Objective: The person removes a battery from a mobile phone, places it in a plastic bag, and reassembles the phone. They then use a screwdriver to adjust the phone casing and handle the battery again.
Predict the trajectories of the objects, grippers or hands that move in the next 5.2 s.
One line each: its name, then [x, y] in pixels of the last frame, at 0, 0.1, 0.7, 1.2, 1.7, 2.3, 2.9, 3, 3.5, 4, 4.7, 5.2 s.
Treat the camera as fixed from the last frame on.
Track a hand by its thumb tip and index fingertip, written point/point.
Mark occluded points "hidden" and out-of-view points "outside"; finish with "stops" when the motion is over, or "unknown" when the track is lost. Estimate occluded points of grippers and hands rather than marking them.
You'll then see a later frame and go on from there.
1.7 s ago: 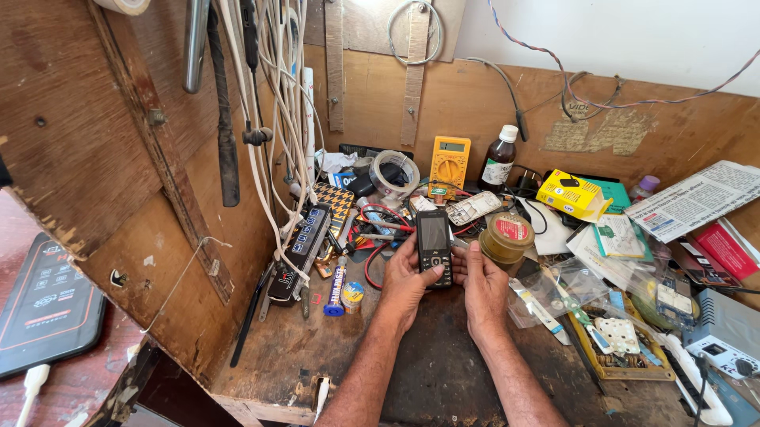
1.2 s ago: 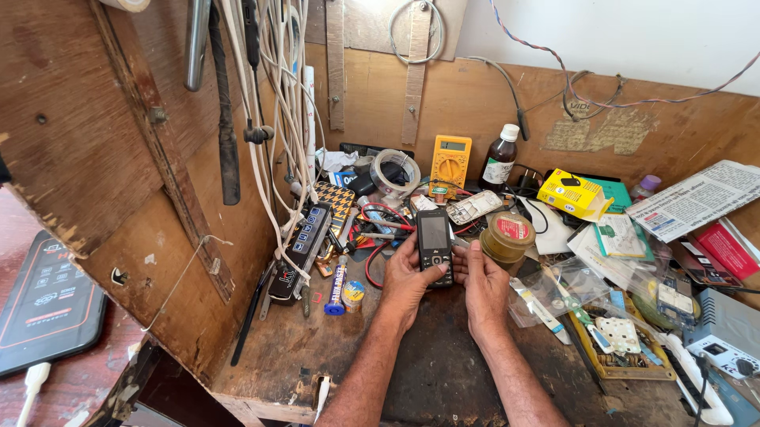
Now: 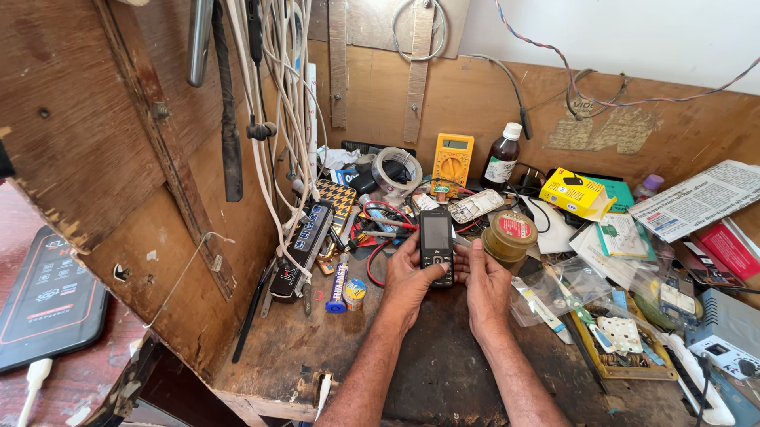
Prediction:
black keypad mobile phone: [436, 247] [436, 247] [436, 247] [435, 248] [436, 248] [428, 249] [418, 248] [415, 251] [430, 260] [431, 263] [434, 265] [435, 268]
left hand: [446, 267]/[430, 226] [445, 266]/[430, 227] [446, 267]/[429, 227] [422, 240]/[432, 229] [425, 247]/[432, 234] [415, 244]/[429, 233] [400, 230]/[429, 239] [398, 229]/[428, 233] [408, 235]/[445, 247] [413, 238]/[432, 250] [416, 240]/[432, 253] [419, 241]/[430, 256]
right hand: [477, 244]/[454, 250] [477, 244]/[455, 250] [478, 243]/[455, 250] [478, 243]/[454, 249] [478, 243]/[456, 249] [481, 242]/[456, 250] [481, 242]/[457, 250] [480, 242]/[456, 249] [471, 246]/[461, 244] [444, 245]/[448, 244] [451, 246]/[455, 252] [450, 241]/[454, 245]

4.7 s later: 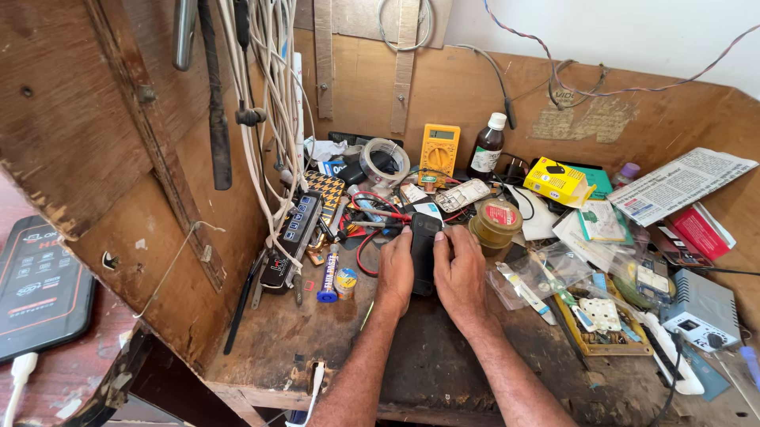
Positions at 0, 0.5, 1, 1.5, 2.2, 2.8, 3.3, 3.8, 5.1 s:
black keypad mobile phone: [424, 254] [425, 256] [425, 259] [427, 260] [409, 229] [400, 224] [407, 234] [417, 260] [417, 258]
thin yellow-green screwdriver: [367, 314] [367, 314] [367, 314] [367, 314] [378, 310] [387, 306] [471, 250] [482, 225] [453, 212]
left hand: [405, 229]/[421, 242] [408, 231]/[420, 245] [411, 232]/[423, 248] [413, 235]/[421, 249] [387, 204]/[419, 223] [376, 198]/[410, 218] [386, 209]/[418, 220] [402, 229]/[426, 249] [398, 228]/[421, 250]
right hand: [440, 234]/[444, 240] [439, 230]/[443, 234] [437, 231]/[442, 240] [441, 229]/[445, 239] [447, 269]/[452, 272] [396, 314]/[398, 304] [481, 273]/[478, 269] [466, 231]/[494, 210] [439, 216]/[466, 176]

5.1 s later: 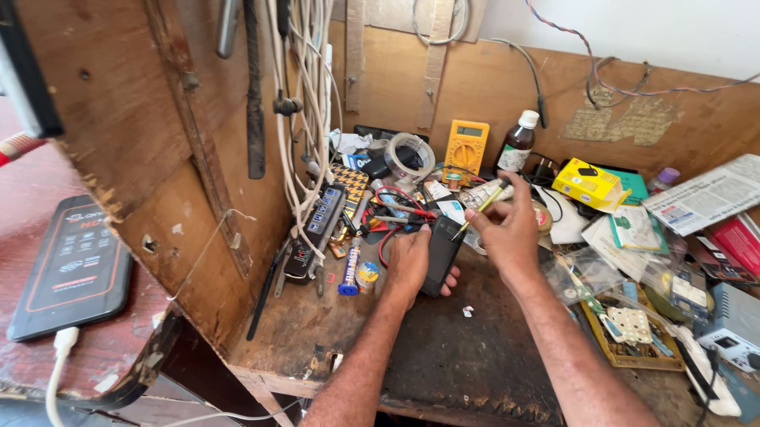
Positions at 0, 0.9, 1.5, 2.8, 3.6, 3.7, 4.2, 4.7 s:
thin yellow-green screwdriver: [480, 210] [473, 206] [468, 211] [465, 206] [466, 205] [464, 198] [484, 199] [459, 221]
right hand: [466, 213]/[496, 174] [462, 214]/[492, 174] [459, 212]/[480, 182] [454, 206]/[475, 173] [456, 212]/[481, 168] [456, 215]/[476, 169] [477, 195]/[507, 165] [429, 245]/[455, 238]

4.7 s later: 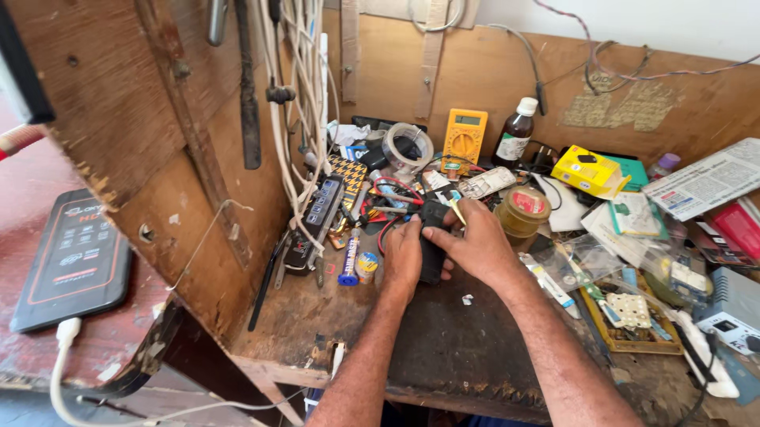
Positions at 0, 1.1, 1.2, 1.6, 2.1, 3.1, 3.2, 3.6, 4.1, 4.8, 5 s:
black keypad mobile phone: [432, 242] [422, 235] [422, 235] [432, 231] [443, 224] [440, 232] stops
flat black phone battery: hidden [460, 266] [459, 264] [455, 268] [465, 260] [484, 246] [486, 235] [566, 268] [591, 280] [540, 268] [508, 270]
thin yellow-green screwdriver: [457, 211] [506, 253] [505, 251] [497, 251] [494, 251] [520, 269] [521, 264] [513, 267] [504, 271] stops
small clear plastic bag: hidden [554, 280] [554, 280] [554, 280] [554, 280] [554, 280] [554, 280] [539, 273] [560, 264] [493, 249] [478, 250]
left hand: [412, 214]/[437, 233] [405, 215]/[399, 207] [407, 216]/[400, 205] [425, 229]/[408, 199] [469, 254]/[462, 249] [483, 261]/[468, 243] [490, 243]/[479, 229] [524, 240]/[512, 242] [534, 285]/[516, 256] [466, 212]/[467, 218] [466, 213]/[468, 217]
right hand: [428, 234]/[453, 228] [475, 250]/[481, 247] [475, 250]/[481, 245] [472, 250]/[485, 251] [476, 257]/[493, 236] [502, 263]/[517, 253] [501, 261]/[519, 250] [563, 271]/[565, 273] [593, 282]/[588, 285] [542, 269]/[548, 264] [509, 271]/[510, 264]

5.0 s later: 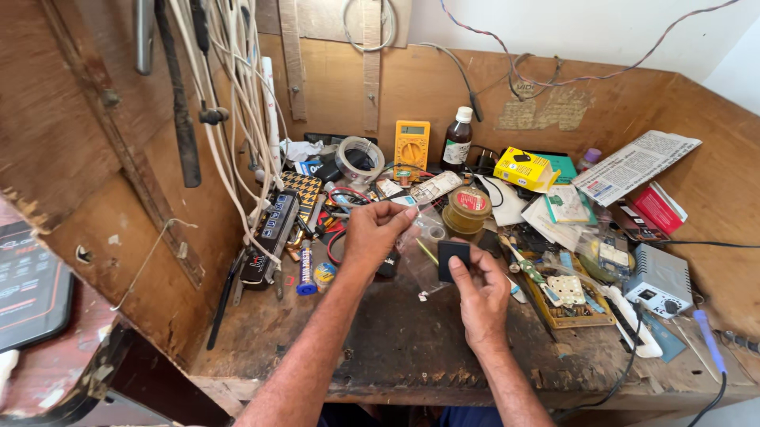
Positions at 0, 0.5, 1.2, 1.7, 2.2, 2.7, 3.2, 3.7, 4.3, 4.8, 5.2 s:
flat black phone battery: [454, 260] [459, 253] [440, 215] [441, 245] [439, 239] [435, 244] [437, 244] [435, 261] [430, 261] [424, 259] [422, 246]
small clear plastic bag: [420, 243] [425, 255] [416, 275] [411, 285] [415, 281] [414, 278] [416, 281] [419, 289] [416, 285] [412, 278] [410, 266]
left hand: [412, 211]/[414, 216] [416, 238]/[416, 232] [408, 252]/[409, 252] [406, 256]/[411, 257] [411, 260]/[414, 249] [407, 260]/[410, 252] [415, 274]/[413, 252] [417, 268]/[414, 260] [408, 248]/[410, 262] [408, 235]/[411, 250] [402, 225]/[410, 235]
right hand: [454, 260]/[456, 254] [464, 248]/[463, 253] [444, 216]/[449, 207] [447, 243]/[449, 232] [444, 239]/[449, 231] [444, 246]/[445, 235] [444, 245]/[447, 236] [439, 259]/[438, 250] [433, 261]/[441, 252] [438, 237]/[440, 231] [440, 231]/[440, 235]

